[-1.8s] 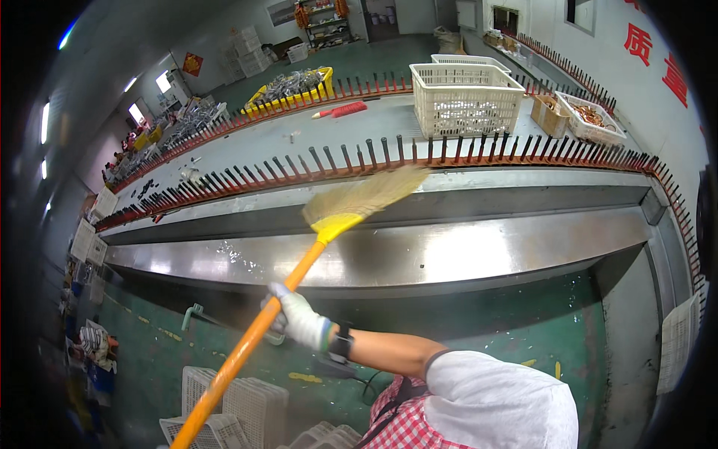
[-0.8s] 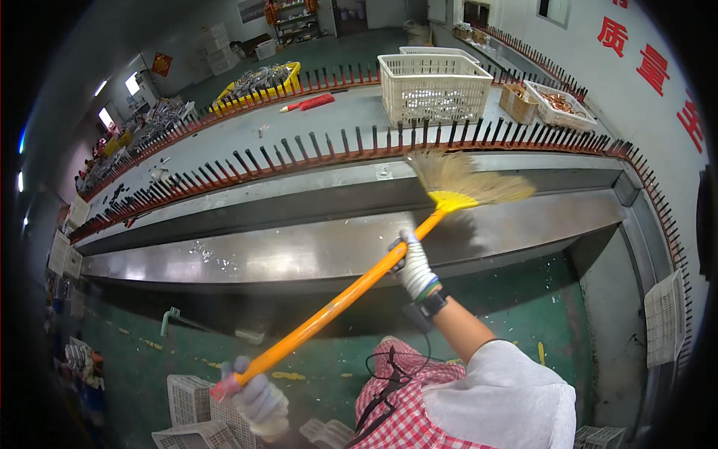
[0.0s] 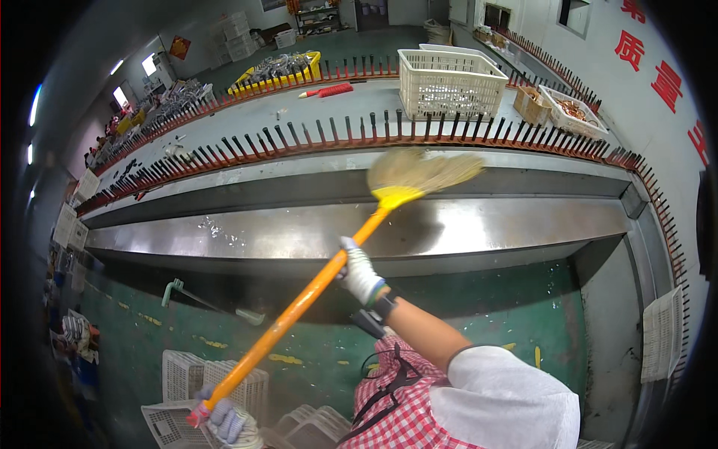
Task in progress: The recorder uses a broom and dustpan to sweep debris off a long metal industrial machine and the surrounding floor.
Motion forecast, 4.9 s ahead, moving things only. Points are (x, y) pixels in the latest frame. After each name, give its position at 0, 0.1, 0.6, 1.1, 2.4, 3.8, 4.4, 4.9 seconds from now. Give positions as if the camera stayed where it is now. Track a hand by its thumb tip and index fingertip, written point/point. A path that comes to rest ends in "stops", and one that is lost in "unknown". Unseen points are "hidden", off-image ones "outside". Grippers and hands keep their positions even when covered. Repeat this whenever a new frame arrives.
straw broom with orange handle: (337, 265) (325, 265) (411, 293) (316, 272) (307, 240) (247, 275) (191, 256) (156, 266)
left hand: (194, 403)/(206, 420) (190, 419)/(195, 423) (274, 329)/(290, 335) (173, 374)/(182, 393) (172, 289)/(178, 292) (141, 348)/(144, 355) (113, 352)/(117, 336) (97, 359)/(103, 368)
right hand: (344, 237)/(343, 253) (321, 247)/(321, 261) (443, 263)/(442, 272) (304, 278)/(304, 287) (349, 216)/(343, 228) (239, 264)/(239, 278) (212, 230)/(211, 247) (184, 242)/(185, 256)

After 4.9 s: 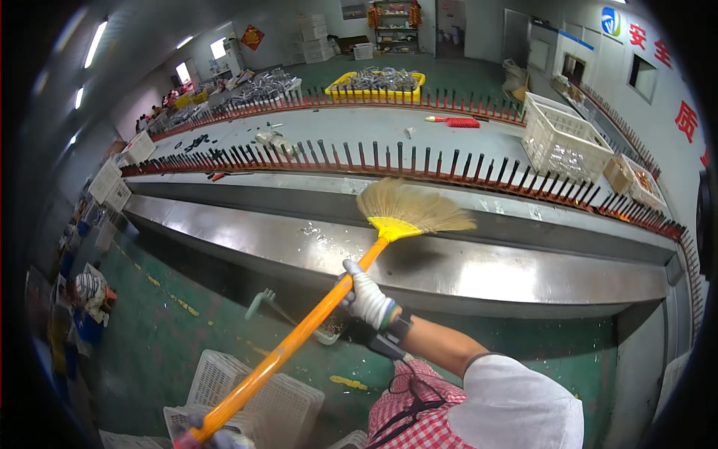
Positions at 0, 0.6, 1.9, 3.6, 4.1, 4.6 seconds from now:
straw broom with orange handle: (337, 295) (323, 266) (311, 279) (421, 323) (563, 305) (607, 312)
left hand: (204, 447)/outside (174, 433)/(169, 435) (161, 422)/(152, 414) (155, 413)/(153, 429) (512, 279)/(532, 290) (572, 326)/(565, 326)
right hand: (348, 259)/(345, 278) (321, 247)/(319, 265) (297, 271)/(294, 290) (381, 329)/(371, 344) (574, 298)/(567, 299) (609, 309)/(607, 311)

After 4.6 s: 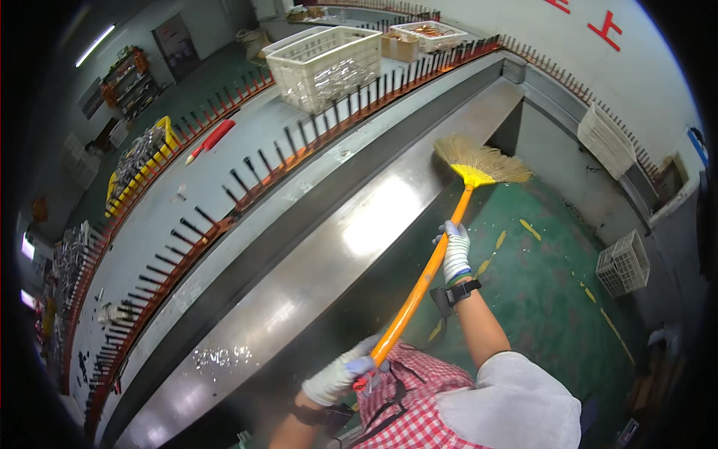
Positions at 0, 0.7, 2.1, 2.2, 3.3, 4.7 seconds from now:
straw broom with orange handle: (440, 253) (490, 160) (391, 369) (384, 370) (313, 254) (345, 302)
pale green long-handled dustpan: (243, 439) (243, 439) (243, 439) (243, 439) (243, 439) (297, 383)
left hand: (376, 359)/(382, 337) (489, 199)/(477, 195) outside outside (333, 418)/(331, 424) (259, 431)/(270, 429)
right hand: (448, 223)/(448, 225) (487, 151)/(485, 158) (352, 348)/(359, 355) (363, 370)/(370, 373) (400, 255)/(397, 245) (413, 317)/(415, 309)

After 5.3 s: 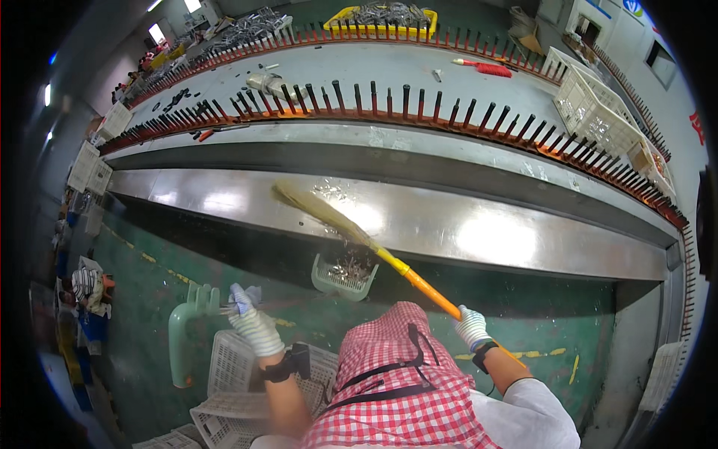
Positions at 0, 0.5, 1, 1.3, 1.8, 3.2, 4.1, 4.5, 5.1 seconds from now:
straw broom with orange handle: (404, 271) (423, 214) (435, 256) (435, 195) (461, 257) (528, 276) (579, 244) (573, 296) (580, 299)
pale green long-handled dustpan: (341, 276) (375, 266) (399, 269) (423, 266) (453, 277) (537, 291) (575, 289) (587, 300) (606, 301)
left hand: (234, 290)/(251, 291) (251, 307)/(259, 307) (273, 325)/(273, 321) (311, 330)/(316, 331) (351, 328)/(350, 331) (522, 352)/(498, 345) (586, 341)/(565, 342) (599, 344)/(578, 343) (622, 347)/(609, 347)
right hand: (453, 321)/(459, 312) (466, 243)/(469, 237) (484, 271)/(484, 263) (479, 215)/(481, 212) (500, 258)/(500, 251) (561, 288)/(561, 279) (602, 273)/(603, 268) (598, 304)/(597, 300) (602, 303)/(601, 298)

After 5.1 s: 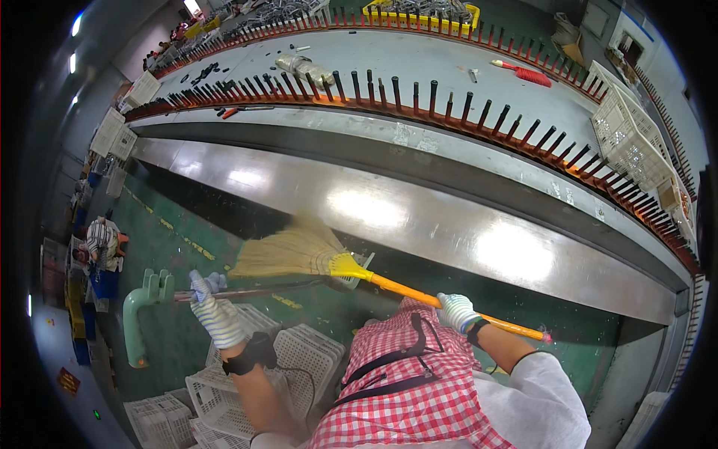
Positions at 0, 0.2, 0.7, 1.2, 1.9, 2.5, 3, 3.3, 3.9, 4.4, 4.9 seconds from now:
straw broom with orange handle: (389, 285) (416, 274) (438, 318) (476, 317) (525, 372) (526, 294) (453, 278) (399, 287) (394, 287) (379, 282) (347, 262)
pale green long-handled dustpan: (350, 280) (343, 274) (367, 303) (388, 300) (433, 324) (437, 341) (394, 375) (354, 360) (348, 370) (355, 356) (303, 324)
left hand: (191, 275)/(205, 278) (200, 288)/(214, 286) (233, 312)/(249, 309) (258, 339)/(271, 338) (382, 392)/(374, 373) (424, 443)/(404, 442) outside outside (339, 446)/(334, 444) (352, 428)/(346, 426) (261, 385)/(258, 382)
right hand: (438, 309)/(442, 303) (477, 324)/(482, 316) (484, 358)/(490, 353) (508, 370)/(511, 365) (538, 416)/(540, 410) (573, 359)/(579, 347) (541, 334)/(546, 324) (490, 330)/(496, 316) (467, 286)/(466, 280) (449, 273)/(449, 268) (420, 271)/(421, 266)

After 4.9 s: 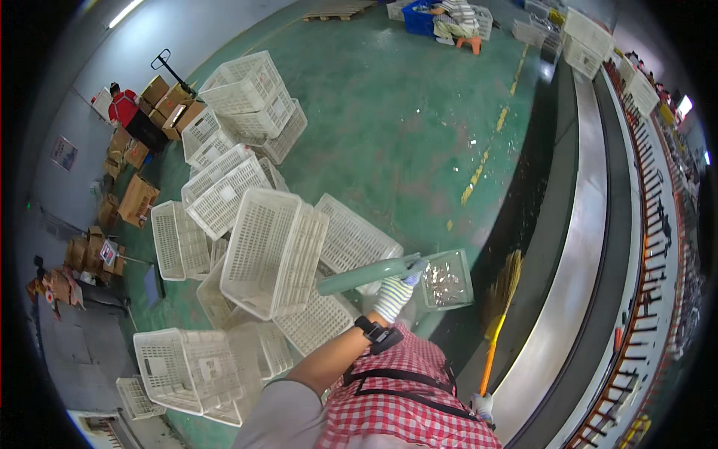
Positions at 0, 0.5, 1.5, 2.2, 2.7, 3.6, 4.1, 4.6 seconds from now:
straw broom with orange handle: (495, 335) (519, 273) (520, 186) (431, 106) (354, 118) (385, 85) (337, 112) (317, 132)
pale green long-handled dustpan: (443, 281) (442, 219) (392, 201) (383, 218) (381, 212) (381, 212) (381, 212) hidden
left hand: (419, 273)/(419, 266) (441, 178)/(437, 197) (391, 179)/(391, 197) (369, 220)/(382, 215) (445, 185)/(449, 189) (411, 160)/(414, 160) (353, 172)/(358, 172) (321, 187)/(325, 192)
right hand: (472, 397)/(475, 397) (505, 335)/(507, 336) (552, 235)/(553, 237) (489, 114)/(494, 116) (392, 96)/(396, 95) (406, 65)/(410, 63) (379, 75)/(382, 76) (341, 111)/(343, 111)

